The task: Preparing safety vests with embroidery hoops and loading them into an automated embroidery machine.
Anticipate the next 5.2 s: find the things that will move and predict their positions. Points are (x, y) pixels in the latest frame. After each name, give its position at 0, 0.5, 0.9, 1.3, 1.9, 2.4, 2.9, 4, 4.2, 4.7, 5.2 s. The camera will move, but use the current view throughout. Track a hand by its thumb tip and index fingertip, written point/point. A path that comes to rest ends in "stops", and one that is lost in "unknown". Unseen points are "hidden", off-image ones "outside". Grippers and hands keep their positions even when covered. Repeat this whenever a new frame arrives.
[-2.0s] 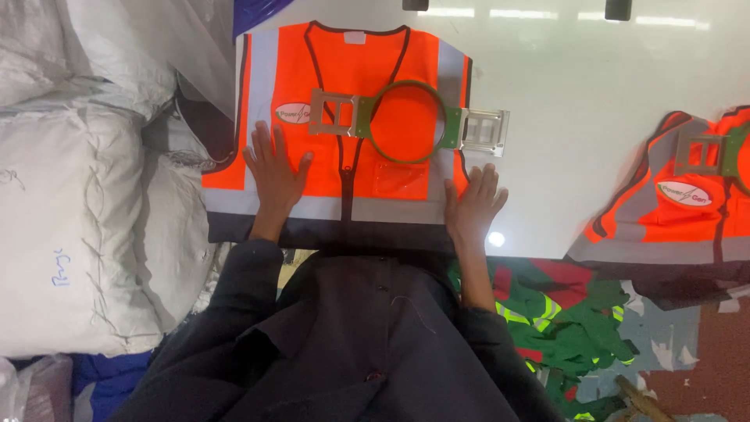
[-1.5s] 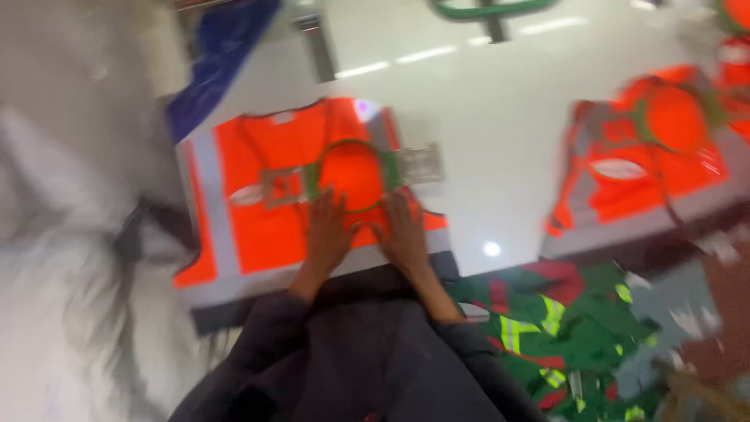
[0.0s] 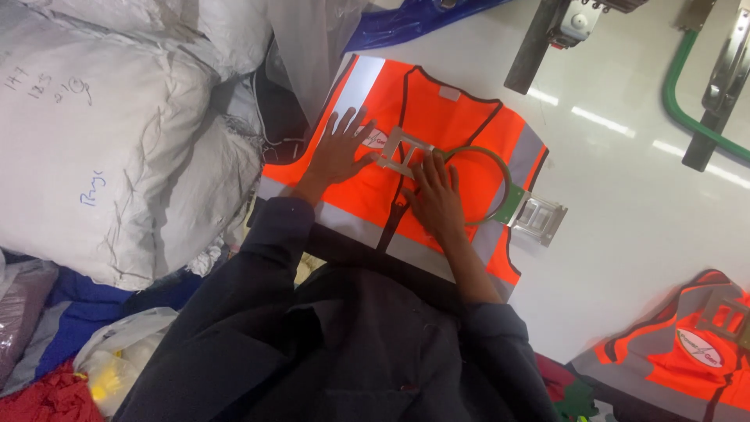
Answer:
green embroidery hoop with metal brackets: (472, 185) (472, 185) (472, 185) (472, 185) (490, 193) (595, 167) (593, 194) (534, 45) (540, 42) (535, 47) (545, 73)
orange and navy safety vest: (404, 193) (404, 193) (404, 193) (404, 193) (404, 193) (481, 233) (487, 220) (453, 128) (453, 128) (453, 115) (456, 135)
left hand: (376, 160)/(371, 122) (381, 160)/(375, 124) (451, 185)/(453, 148) (466, 222)/(470, 176) (422, 177)/(397, 149) (422, 127)/(430, 107) (479, 88)/(529, 116) (426, 0)/(462, 7) outside outside (400, 37)/(427, 25)
right hand: (404, 190)/(417, 164) (415, 202)/(437, 176) (498, 229)/(533, 212) (478, 224)/(512, 212) (531, 240)/(557, 244) outside (747, 257)/(708, 227) (687, 75)/(652, 60) (686, 73)/(655, 58) (689, 75)/(659, 60) (687, 102)/(660, 95)

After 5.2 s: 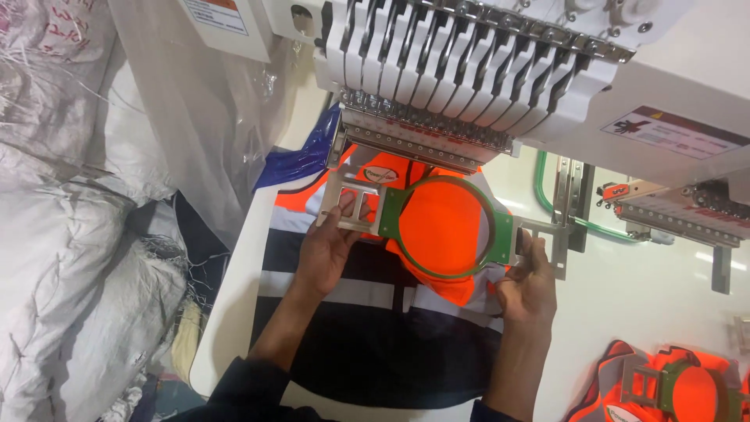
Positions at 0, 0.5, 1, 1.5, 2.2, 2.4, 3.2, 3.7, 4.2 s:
green embroidery hoop with metal brackets: (445, 226) (443, 225) (445, 225) (443, 223) (443, 214) (445, 206) (445, 213) (443, 212) (442, 201)
left hand: (331, 208)/(351, 195) (334, 202)/(346, 192) (337, 197)/(350, 190) (334, 194)/(349, 188) (330, 191)/(346, 186) (334, 191)/(348, 187) (334, 198)/(348, 195) (335, 193)/(351, 193) (340, 184)/(347, 175)
right hand: (544, 241)/(526, 236) (542, 248)/(525, 243) (541, 245)/(521, 239) (575, 259)/(558, 256) (568, 239)/(557, 241) (567, 225)/(559, 231) (560, 232)/(565, 233) (562, 235)/(564, 236) (565, 255)/(580, 257)

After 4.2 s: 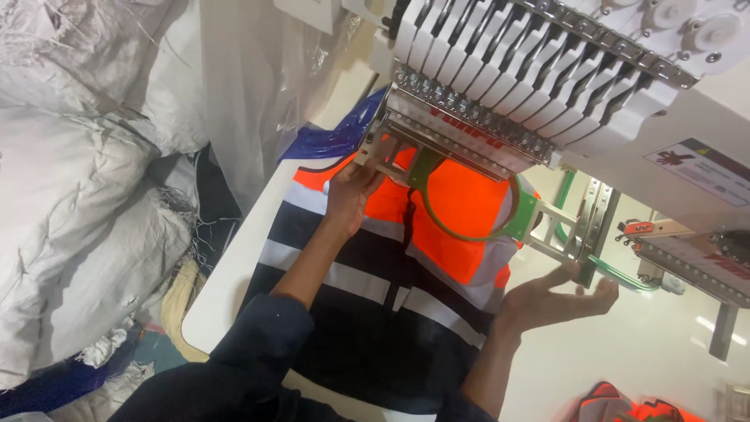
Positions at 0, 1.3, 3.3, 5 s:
green embroidery hoop with metal brackets: (469, 196) (450, 198) hidden hidden
orange and navy safety vest: (393, 260) (373, 272) hidden hidden
left hand: (370, 162)/(377, 154) (374, 195)/(381, 187) outside outside
right hand: (584, 268)/(597, 273) (475, 242)/(513, 221) outside outside

